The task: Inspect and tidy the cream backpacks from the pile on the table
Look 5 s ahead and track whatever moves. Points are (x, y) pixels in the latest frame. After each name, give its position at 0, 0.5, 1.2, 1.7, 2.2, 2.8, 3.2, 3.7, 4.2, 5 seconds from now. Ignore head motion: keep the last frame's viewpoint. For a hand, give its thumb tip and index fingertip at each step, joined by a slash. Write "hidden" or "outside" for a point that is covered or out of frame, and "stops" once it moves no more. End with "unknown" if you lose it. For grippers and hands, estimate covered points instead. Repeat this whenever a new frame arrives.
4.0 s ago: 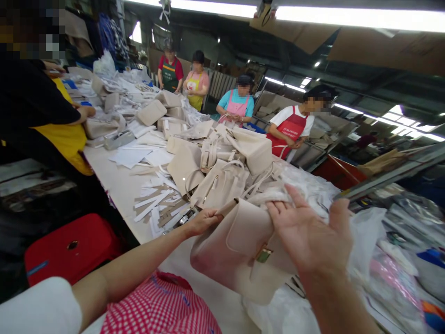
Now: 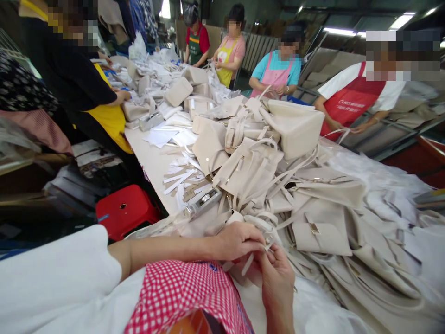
cream backpack with gold clasp: (243, 258) (248, 255) (255, 250) (252, 248) (252, 247) (257, 247) (257, 245) (257, 245) (259, 245) (258, 248)
left hand: (264, 248)/(265, 249) (260, 245)/(258, 239) (257, 247)/(253, 240) (255, 246)/(251, 243) (255, 253)/(257, 240) (258, 249)/(259, 249) (264, 241)/(262, 242) (263, 235)/(260, 236) (269, 240)/(266, 239) (260, 237)/(259, 240)
right hand: (260, 245)/(264, 239) (262, 244)/(269, 234) (266, 243)/(273, 232) (262, 245)/(265, 239) (261, 246)/(268, 246) (261, 248)/(267, 253) (255, 249)/(257, 259) (254, 248)/(255, 255) (247, 254)/(245, 257) (234, 266)/(235, 271)

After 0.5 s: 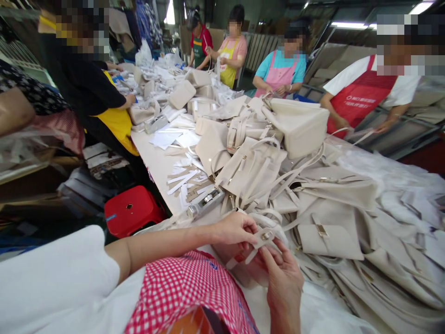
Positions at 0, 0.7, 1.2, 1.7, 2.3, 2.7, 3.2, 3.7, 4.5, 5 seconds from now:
cream backpack with gold clasp: (249, 255) (256, 251) (254, 248) (253, 248) (259, 248) (258, 246) (258, 245) (260, 246) (259, 249) (260, 234)
left hand: (261, 245)/(259, 240) (258, 248)/(254, 241) (256, 246)/(252, 243) (256, 254)/(258, 241) (259, 250)/(260, 250) (266, 242)/(264, 243) (264, 236)/(262, 237) (271, 241)/(268, 240) (261, 237)/(260, 240) (276, 233)/(270, 236)
right hand: (263, 244)/(272, 235) (267, 244)/(275, 233) (262, 246)/(267, 240) (262, 246)/(270, 247) (262, 249)/(269, 255) (256, 249)/(258, 260) (255, 248)/(256, 256) (248, 254)/(246, 258) (235, 267)/(236, 272) (250, 240)/(248, 235)

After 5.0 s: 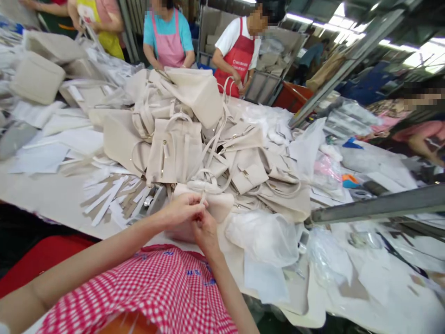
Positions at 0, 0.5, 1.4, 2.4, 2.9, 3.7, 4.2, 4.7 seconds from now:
cream backpack with gold clasp: (198, 213) (203, 210) (212, 210) (212, 209) (210, 208) (209, 211) (204, 213) (193, 217)
translucent white plastic bag: (263, 237) (263, 237) (267, 231) (268, 225) (265, 226) (261, 226) stops
white tissue paper sheet: (266, 278) (266, 278) (266, 278) (266, 278) (266, 278) (266, 274) (256, 296) (213, 229)
left hand: (206, 207)/(204, 211) (204, 204)/(201, 212) (214, 199)/(207, 207) (215, 200)/(206, 209) (212, 197)/(206, 205) (211, 199)/(206, 205) (208, 199)/(204, 204) (196, 203)/(198, 208)
right hand: (195, 222)/(191, 220) (241, 273)/(237, 280) (255, 235)/(253, 234) (279, 239)/(275, 233) unknown

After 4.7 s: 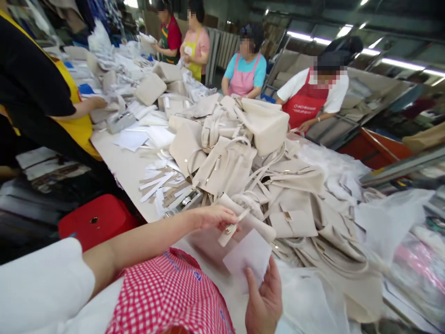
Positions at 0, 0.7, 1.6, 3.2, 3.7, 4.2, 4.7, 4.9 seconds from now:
cream backpack with gold clasp: (233, 236) (230, 233) (230, 238) hidden (224, 236) (235, 234) stops
white tissue paper sheet: (248, 259) (219, 253) (218, 251) (227, 236) (242, 241) (259, 236) (252, 241) (249, 242)
left hand: (242, 224)/(239, 228) (239, 230)/(233, 234) (233, 236)/(232, 237) unknown
right hand: (253, 269)/(272, 259) (247, 251)/(242, 242) unknown

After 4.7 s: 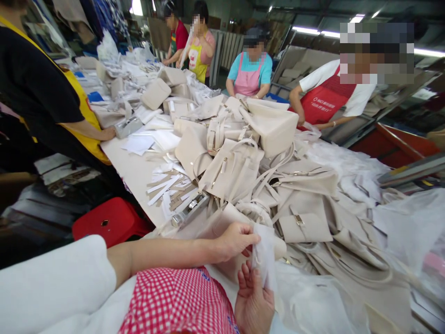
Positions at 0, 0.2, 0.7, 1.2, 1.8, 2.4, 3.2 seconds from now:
cream backpack with gold clasp: (242, 241) (241, 241) (244, 238) (241, 236) (232, 243) (233, 248) (243, 242)
white tissue paper sheet: (264, 254) (261, 254) (253, 253) (246, 246) (243, 241) (251, 231) (256, 221)
left hand: (261, 241)/(257, 243) (260, 255)/(260, 249) (258, 232)/(263, 239) (257, 234)/(253, 234) (251, 225)/(250, 227) (251, 229)/(254, 230) (256, 229)/(251, 228)
right hand: (256, 266)/(255, 263) (257, 269)/(254, 266) (248, 274)/(252, 264) unknown

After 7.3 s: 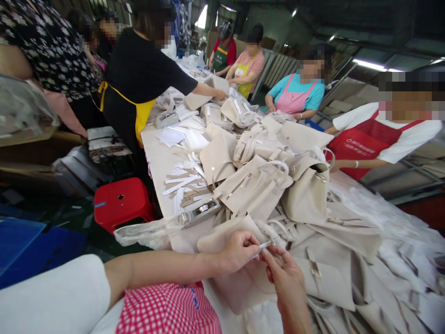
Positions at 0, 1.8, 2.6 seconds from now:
cream backpack with gold clasp: (241, 262) (238, 276) hidden
white tissue paper sheet: (263, 247) (227, 279) hidden
left hand: (263, 250)/(258, 251) (227, 282)/(219, 275) (224, 188)/(240, 194)
right hand: (263, 248)/(266, 250) (238, 284)/(241, 273) unknown

